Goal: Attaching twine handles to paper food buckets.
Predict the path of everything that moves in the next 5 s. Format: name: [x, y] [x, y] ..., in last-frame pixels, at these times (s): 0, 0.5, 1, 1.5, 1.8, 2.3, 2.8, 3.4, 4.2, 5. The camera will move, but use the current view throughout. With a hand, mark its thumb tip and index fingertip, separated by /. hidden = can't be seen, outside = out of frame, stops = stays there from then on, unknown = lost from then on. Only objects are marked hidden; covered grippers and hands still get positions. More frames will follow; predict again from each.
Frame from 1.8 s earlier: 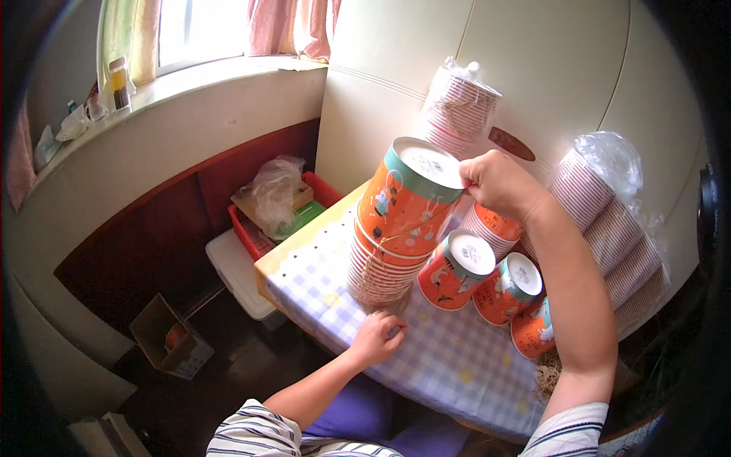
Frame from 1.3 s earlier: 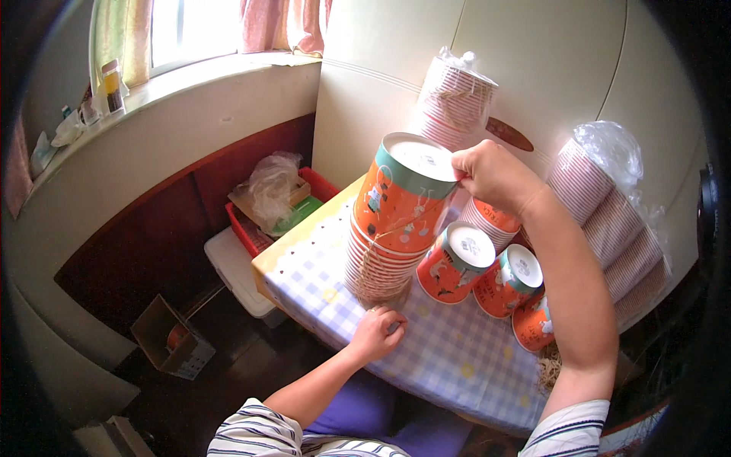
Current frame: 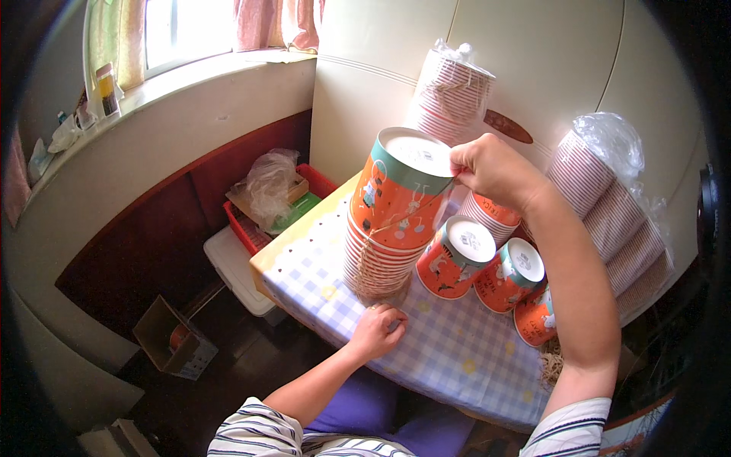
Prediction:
orange paper bucket with teal band: [455, 258] [455, 258] [455, 258] [455, 258] [455, 258] [455, 258] [455, 258] [455, 258] [469, 262] [479, 309]
right hand: [461, 174]/[460, 171] [460, 177]/[460, 175] [459, 179]/[457, 175] [462, 196]/[456, 179] [449, 192]/[449, 168] [433, 208]/[426, 174] [435, 215]/[424, 176] [460, 254]/[459, 213] [457, 277]/[472, 253] [500, 328]/[491, 323]

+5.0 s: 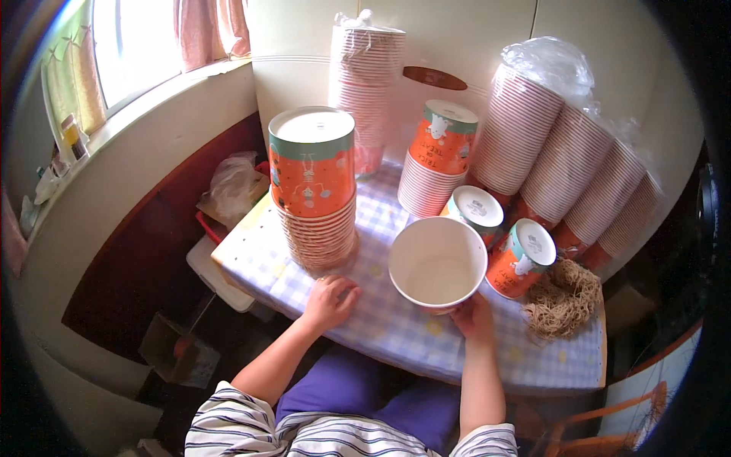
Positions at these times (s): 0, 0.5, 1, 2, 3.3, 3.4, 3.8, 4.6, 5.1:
orange paper bucket with teal band: [437, 266] [440, 264] [440, 264] [445, 287] stops
short piece of twine: hidden hidden hidden hidden hidden hidden [537, 325] [599, 276] [577, 271]
left hand: [359, 291]/[354, 288] [401, 260]/[388, 241] [410, 251]/[397, 236] [382, 274]/[380, 271] [388, 289]/[385, 285] [388, 289]/[385, 285] [385, 293]/[385, 289] [385, 291]/[384, 290] [379, 295]/[381, 290]
right hand: [471, 284]/[460, 280] [468, 297]/[461, 305] [473, 285]/[467, 294] [488, 282]/[480, 291] [525, 326]/[528, 328] [524, 326]/[527, 329] [538, 320]/[537, 324] [631, 247]/[628, 249] [610, 255]/[612, 247]

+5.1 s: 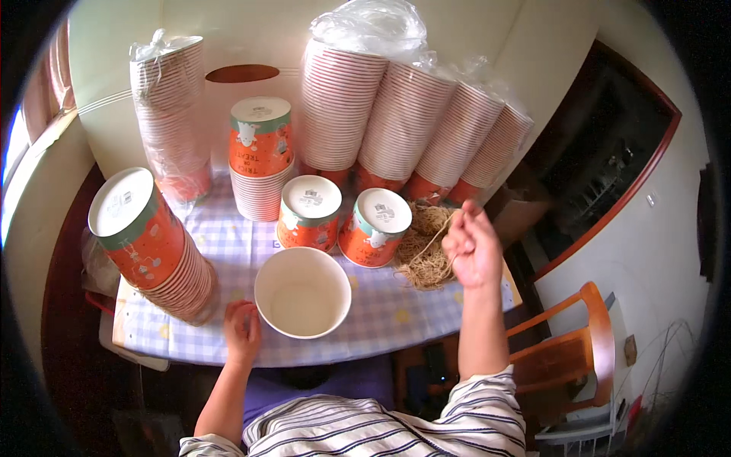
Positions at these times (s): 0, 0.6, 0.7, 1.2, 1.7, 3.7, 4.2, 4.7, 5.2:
short piece of twine: [434, 238] [381, 313] [384, 328] [374, 319] hidden hidden hidden hidden hidden
left hand: [255, 315]/[254, 310] [368, 354]/[372, 335] [372, 353]/[377, 340] [356, 355]/[362, 359] [335, 375]/[341, 377] [254, 316]/[247, 301] [260, 319]/[251, 299] stops
right hand: [470, 213]/[470, 204] [397, 294]/[400, 283] [399, 295]/[402, 285] [391, 301]/[393, 296] [343, 378]/[331, 362] [365, 284]/[366, 282] [358, 290]/[359, 287] stops

